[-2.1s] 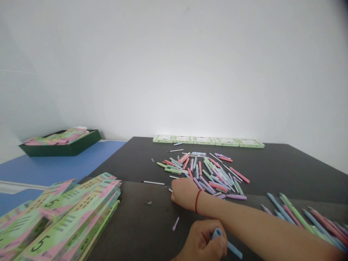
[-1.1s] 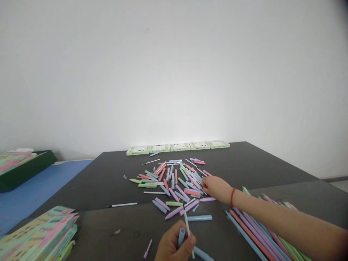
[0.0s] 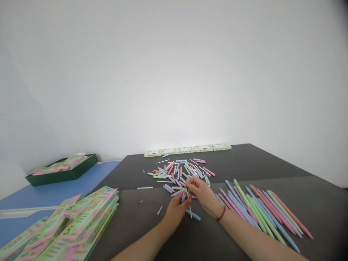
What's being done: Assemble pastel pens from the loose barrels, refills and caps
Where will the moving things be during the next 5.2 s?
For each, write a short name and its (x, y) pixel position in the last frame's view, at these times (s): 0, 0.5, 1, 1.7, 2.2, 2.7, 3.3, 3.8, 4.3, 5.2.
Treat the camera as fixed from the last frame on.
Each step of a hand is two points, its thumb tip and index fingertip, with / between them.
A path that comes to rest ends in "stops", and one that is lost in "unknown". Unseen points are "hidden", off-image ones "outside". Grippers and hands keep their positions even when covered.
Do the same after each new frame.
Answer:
blue pen barrel: (183, 197) (182, 197) (180, 197) (183, 199) (184, 199) (183, 199) (178, 194) (166, 192) (164, 192) (171, 188)
left hand: (194, 199)/(191, 203) (191, 194)/(192, 200) (188, 193)/(190, 200) (192, 196)/(195, 202) (192, 197)/(195, 205) (191, 197)/(192, 210) (184, 191)/(188, 195) (169, 183)/(169, 186) (168, 183)/(169, 185) (181, 186)/(181, 190)
right hand: (187, 186)/(188, 187) (189, 183)/(192, 186) (191, 192)/(191, 193) (191, 181)/(188, 184) (189, 185)/(187, 189) (187, 191)/(185, 196) (192, 185)/(191, 189) (175, 225)/(176, 219) (183, 217)/(184, 217) (188, 197)/(187, 203)

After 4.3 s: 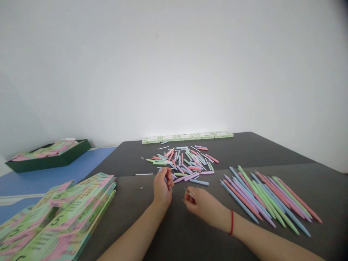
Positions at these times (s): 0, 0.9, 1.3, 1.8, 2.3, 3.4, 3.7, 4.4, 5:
blue pen barrel: (165, 178) (174, 174) (175, 175) (179, 177) (179, 179) (162, 165) (169, 169) (175, 174) (173, 173)
blue tapered pen barrel: (199, 199) (199, 199) (199, 199) (199, 199) (199, 199) (171, 172) (182, 176) (194, 179) (195, 179)
left hand: (170, 169)/(171, 171) (186, 171)/(185, 176) (186, 172)/(188, 176) (193, 177)/(193, 180) (192, 177)/(193, 177) (169, 169)/(171, 175) (176, 173)/(179, 177) (188, 177)/(186, 179) (187, 176)/(184, 176)
right hand: (186, 203)/(187, 203) (193, 183)/(192, 190) (191, 184)/(190, 191) (191, 185)/(187, 185) (193, 177)/(193, 187) (206, 182)/(192, 181) (205, 183)/(203, 184) (204, 184)/(199, 178) (204, 183)/(196, 175)

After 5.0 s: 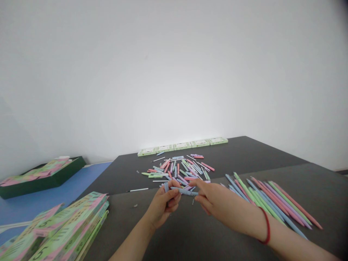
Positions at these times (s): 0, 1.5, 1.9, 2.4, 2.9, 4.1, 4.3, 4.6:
blue tapered pen barrel: (188, 192) (199, 189) (191, 184) (192, 185) (192, 182) (193, 185) (196, 179) (203, 169)
left hand: (180, 190)/(178, 190) (207, 219)/(204, 220) (188, 195)/(192, 191) (189, 195)/(192, 195) unknown
right hand: (197, 196)/(190, 188) (197, 180)/(194, 187) (189, 186)/(184, 188) (189, 187)/(184, 188) (188, 188)/(187, 193) (189, 183)/(187, 186) (195, 174)/(193, 181) (204, 163)/(198, 172)

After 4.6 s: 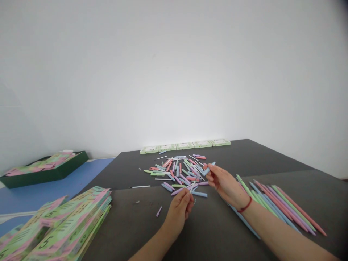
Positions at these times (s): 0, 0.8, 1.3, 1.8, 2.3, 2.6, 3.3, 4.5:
white pen refill: (192, 188) (159, 179) (170, 177) (172, 177) (175, 177) (175, 175) (194, 200) (194, 195)
blue pen barrel: hidden hidden hidden hidden hidden (171, 189) (184, 205) (189, 222)
blue tapered pen barrel: (209, 169) (200, 187) (195, 197) stops
left hand: (193, 192)/(192, 203) (161, 176)/(163, 182) (172, 180)/(173, 189) (174, 182)/(176, 188) (173, 186)/(178, 188) (174, 193)/(177, 195) (186, 206)/(190, 212) (195, 202)/(197, 206)
right hand: (209, 164)/(203, 172) (167, 184)/(168, 179) (168, 168)/(170, 173) (172, 166)/(173, 172) (175, 163)/(175, 170) (177, 161)/(175, 167) (203, 193)/(195, 200) (195, 185)/(196, 193)

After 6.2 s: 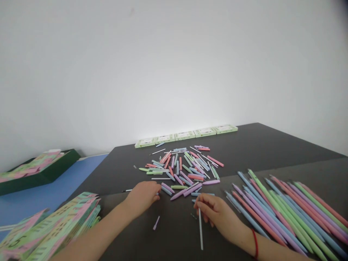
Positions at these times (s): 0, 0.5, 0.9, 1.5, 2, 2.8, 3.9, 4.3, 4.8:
white pen refill: (201, 228) (206, 223) (206, 223) (205, 211) (204, 212) (208, 208) (194, 225) hidden hidden
blue pen barrel: hidden hidden hidden hidden hidden (181, 203) (191, 215) (204, 190) (209, 187)
left hand: (157, 197)/(159, 197) (159, 185)/(162, 187) (161, 182)/(161, 183) (176, 153)/(175, 149) (182, 151)/(181, 147) (181, 208)/(185, 199) (191, 203)/(191, 201) (172, 194)/(176, 190) (157, 166)/(157, 162)
right hand: (196, 203)/(195, 212) (199, 197)/(200, 206) (198, 201)/(198, 209) (199, 193)/(201, 203) (199, 193)/(201, 203) (203, 185)/(202, 194) (191, 217)/(193, 227) (203, 191)/(208, 201) (207, 186)/(211, 196)

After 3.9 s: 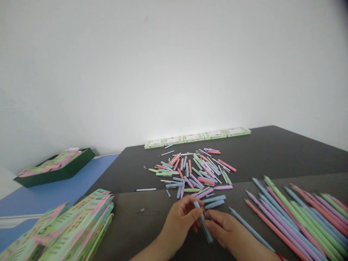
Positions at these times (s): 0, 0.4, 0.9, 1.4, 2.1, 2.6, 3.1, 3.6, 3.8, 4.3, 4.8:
blue pen barrel: (202, 220) (216, 195) (221, 192) (219, 194) (216, 193) (216, 194) (208, 209) (198, 187) hidden hidden hidden
blue pen barrel: hidden hidden hidden hidden (186, 170) (194, 198) (193, 215) (189, 199) (187, 193) (180, 197) (180, 197)
green pen barrel: hidden hidden hidden hidden hidden hidden hidden hidden hidden (166, 176) (176, 185)
left hand: (202, 207)/(202, 205) (182, 197)/(186, 193) (167, 168)/(167, 163) (171, 163)/(170, 160) (187, 175)/(187, 176) (194, 203)/(201, 202) (187, 223)/(192, 227) (189, 205)/(191, 199) (185, 197)/(188, 194) (162, 177)/(162, 174) (172, 187)/(173, 187)
right hand: (203, 222)/(204, 233) (214, 196)/(219, 207) (219, 191)/(223, 202) (217, 193)/(221, 202) (216, 193)/(218, 202) (216, 194)/(217, 201) (216, 216)/(214, 216) (205, 193)/(205, 192) (198, 183)/(199, 181) (204, 202)/(193, 193) (204, 222)/(192, 204)

